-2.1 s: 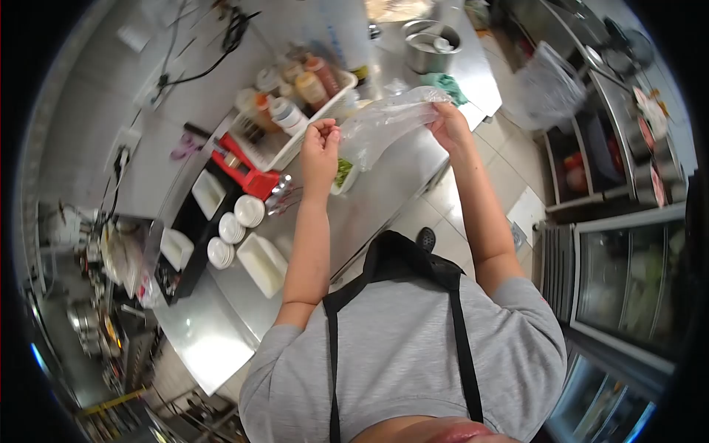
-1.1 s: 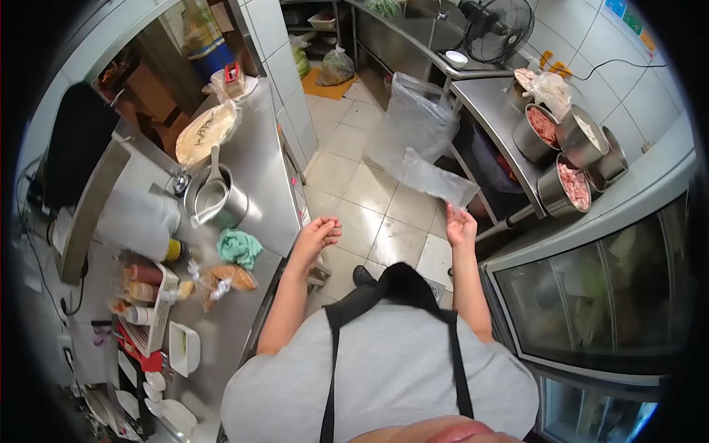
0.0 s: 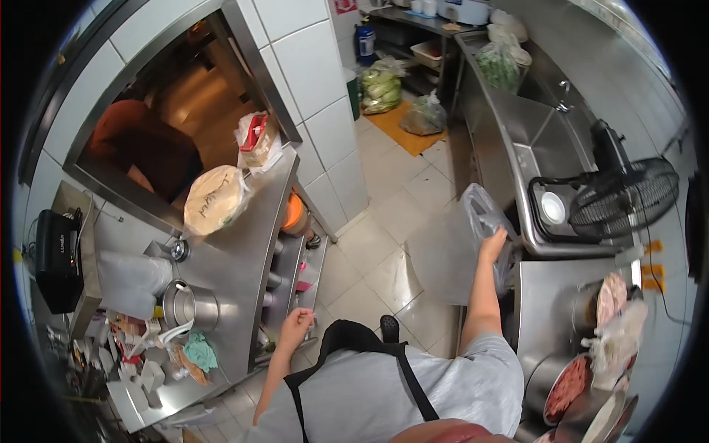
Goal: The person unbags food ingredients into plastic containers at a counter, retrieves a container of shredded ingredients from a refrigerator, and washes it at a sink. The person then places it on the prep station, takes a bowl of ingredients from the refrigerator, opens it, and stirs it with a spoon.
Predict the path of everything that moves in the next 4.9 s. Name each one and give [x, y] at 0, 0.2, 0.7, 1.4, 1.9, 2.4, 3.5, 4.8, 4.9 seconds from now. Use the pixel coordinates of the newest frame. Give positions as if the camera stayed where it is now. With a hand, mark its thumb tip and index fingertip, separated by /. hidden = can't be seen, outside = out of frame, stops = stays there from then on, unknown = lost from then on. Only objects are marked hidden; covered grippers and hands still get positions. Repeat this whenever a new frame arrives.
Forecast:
white container of chopped scallions: [152, 377] [152, 377] [152, 377] [152, 377] [152, 377] [138, 391] [103, 403] stops
white rectangular plastic container: [105, 363] [105, 363] [105, 363] [105, 363] [105, 363] [105, 363] [93, 366] [113, 409] [113, 409]
clear bag of dark brown fried bits: [176, 358] [176, 358] [176, 358] [176, 358] [176, 358] [176, 358] [176, 358] [140, 381] [135, 381]
left hand: [310, 313]/[311, 310] [322, 320]/[320, 316] [307, 340]/[305, 335] outside outside [144, 427]/[145, 424] [95, 375]/[90, 371] [114, 386]/[110, 382] [113, 390]/[109, 387]
right hand: [492, 232]/[502, 222] [477, 242]/[489, 241] [447, 216]/[453, 214] [158, 405]/[165, 405] [158, 380]/[138, 369] [151, 385]/[134, 375] [154, 371]/[153, 369] [115, 383]/[113, 380] [111, 383]/[110, 381]

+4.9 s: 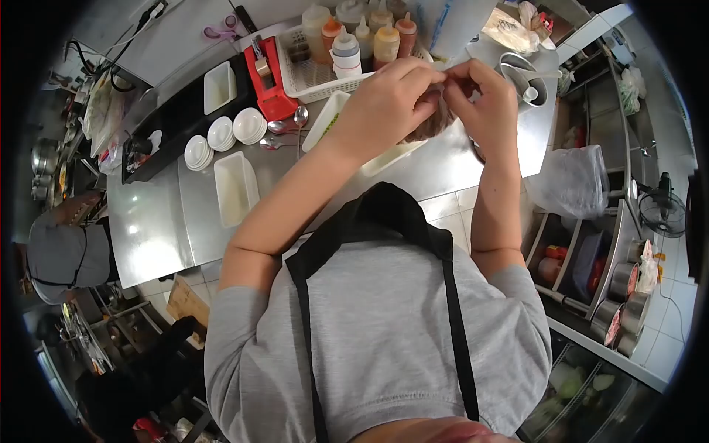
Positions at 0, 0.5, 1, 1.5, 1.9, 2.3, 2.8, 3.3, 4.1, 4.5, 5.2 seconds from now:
clear bag of dark brown fried bits: [433, 115] [400, 117] [425, 84] [432, 73] [440, 76] [442, 79] [410, 105] [395, 119] [395, 113] [384, 107] [359, 96]
left hand: [435, 97]/[439, 81] [396, 92]/[395, 82] [428, 64]/[419, 55] [454, 6]/[461, 21] [381, 82]/[385, 93] [401, 120]/[391, 114] [397, 96]/[392, 80] [374, 91]/[375, 86] [353, 101]/[348, 87] [382, 122]/[375, 97] [381, 128]/[373, 112]
right hand: [447, 80]/[450, 73] [420, 73]/[415, 71] [449, 53]/[445, 48] [460, 69]/[414, 61] [473, 78]/[473, 58] [467, 84]/[463, 56] [440, 102]/[418, 84] [445, 95]/[437, 83] [427, 96]/[422, 90] [422, 93]/[419, 86] [602, 90]/[608, 90]

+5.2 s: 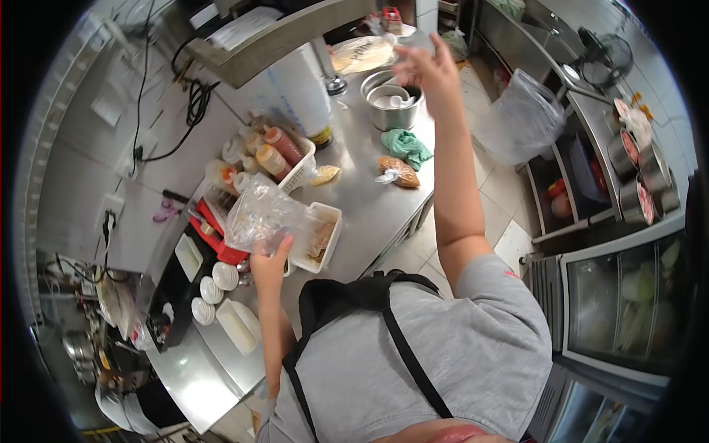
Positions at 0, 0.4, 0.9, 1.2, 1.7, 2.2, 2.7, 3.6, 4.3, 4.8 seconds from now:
clear bag of dark brown fried bits: [269, 218] [269, 225] [272, 231] [288, 201] [354, 137] [487, 107] [466, 197] [537, 119] [558, 70] hidden
left hand: [289, 236]/[279, 228] [291, 239]/[284, 229] [294, 235]/[287, 226] [303, 240]/[288, 228] [311, 249]/[307, 243] [385, 282]/[385, 277] [482, 244]/[464, 228] [537, 119]/[529, 119] [499, 85]/[491, 81] [497, 87]/[490, 83]
right hand: [412, 48]/[431, 35] outside [305, 238]/[291, 209] [315, 193]/[315, 186] [372, 137]/[370, 138] [494, 123]/[491, 121] [473, 197]/[470, 197] [552, 117]/[535, 108] [560, 72]/[562, 70] [530, 117]/[535, 120]

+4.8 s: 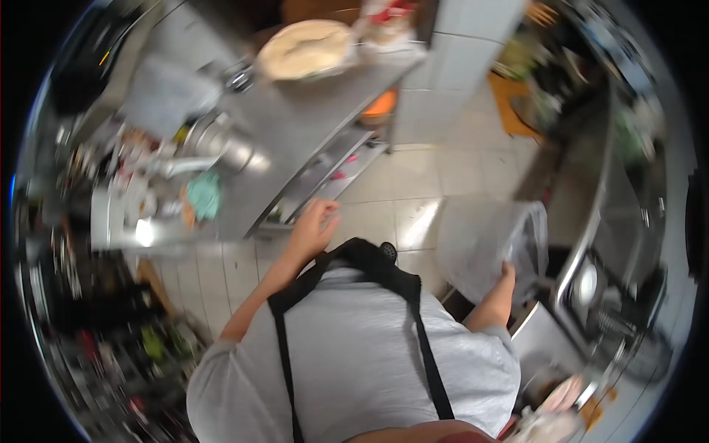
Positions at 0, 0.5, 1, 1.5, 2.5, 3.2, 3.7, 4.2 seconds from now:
white rectangular plastic container: [142, 208] [142, 208] [142, 208] [140, 212] [95, 165] [111, 161] stops
clear bag of golden fried bits: [187, 208] [187, 208] [187, 208] [187, 208] [187, 208] [185, 196] [136, 209] [142, 209]
left hand: [337, 217]/[334, 204] [212, 270]/[208, 263] [146, 309]/[144, 307] [116, 262]/[114, 261] [93, 165]/[88, 166] [90, 193]/[86, 186] [123, 212]/[127, 209] [126, 215]/[127, 212]
right hand: [499, 256]/[505, 263] [405, 142]/[413, 128] [160, 219]/[161, 213] [136, 214]/[128, 198] [126, 239]/[120, 226] [168, 205]/[172, 199] [124, 214]/[126, 205] [132, 208]/[135, 208]

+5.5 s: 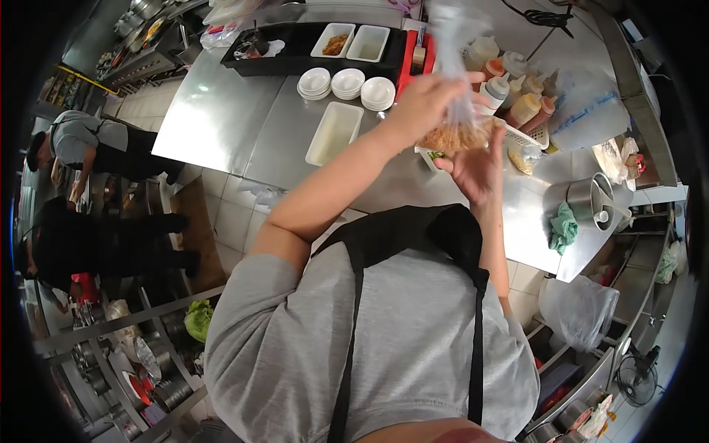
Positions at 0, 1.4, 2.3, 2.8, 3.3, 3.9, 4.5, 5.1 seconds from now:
white rectangular plastic container: [335, 134] [335, 134] [335, 134] [335, 134] [335, 134] [344, 139] [348, 141] [279, 23]
clear bag of golden fried bits: [455, 122] [338, 115] [336, 111] [319, 96] [329, 104] [323, 113] [377, 97] [547, 134]
left hand: [465, 83]/[483, 83] [305, 110]/[306, 98] [332, 132]/[327, 125] [320, 118]/[325, 115] [307, 114]/[311, 112] [328, 135]/[302, 99] [341, 161]/[299, 117] [291, 33]/[249, 23]
right hand: [497, 125]/[459, 113] [359, 101]/[350, 84] [362, 67]/[359, 66] [347, 94]/[344, 56] [348, 63]/[348, 64] [345, 86]/[336, 77] [415, 73]/[410, 66] [535, 152]/[533, 138]

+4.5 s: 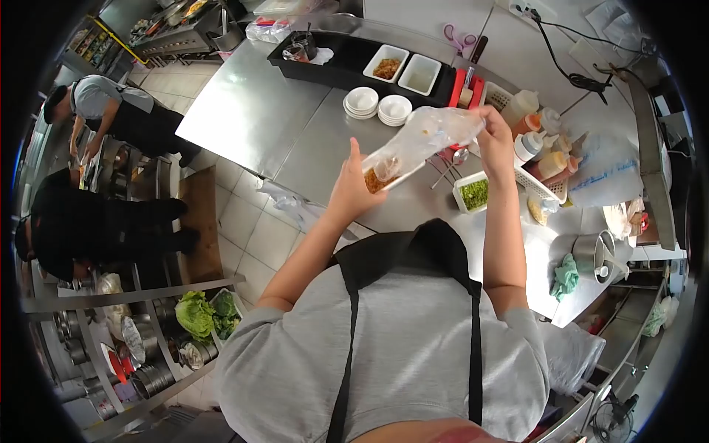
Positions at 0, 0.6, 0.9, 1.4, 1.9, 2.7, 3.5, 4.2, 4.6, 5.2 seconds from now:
white container of chopped scallions: [476, 193] [476, 193] [476, 193] [476, 193] [476, 193] [476, 193] [460, 117] [349, 51] hidden hidden
white rectangular plastic container: [387, 63] [387, 63] [387, 63] [387, 63] [387, 63] [391, 60] [401, 68] [401, 68] [401, 68] hidden
white rectangular plastic container: [391, 169] [345, 36] [364, 34] [363, 50] [330, 39] [366, 58] [366, 58] [366, 58] [366, 58] hidden
clear bag of golden fried bits: [430, 135] [568, 192] [592, 255] [598, 277] [600, 282] [584, 281] [585, 273] [576, 343] [567, 370] [568, 414]
left hand: [383, 189]/[351, 137] [356, 49]/[315, 27] [373, 46]/[340, 22] [372, 58]/[344, 34] [341, 48]/[314, 29] [405, 61]/[360, 50] [451, 143]/[441, 81] [361, 48]/[326, 37] [513, 268]/[529, 249] [553, 371]/[563, 366]
right hand: [470, 121]/[467, 113] [555, 208]/[555, 195] [574, 266]/[580, 254] [577, 283]/[581, 275] [578, 287]/[583, 278] [568, 294]/[573, 282] [569, 289]/[573, 278] [551, 364]/[557, 357] [546, 391]/[549, 389] [551, 429]/[553, 429]

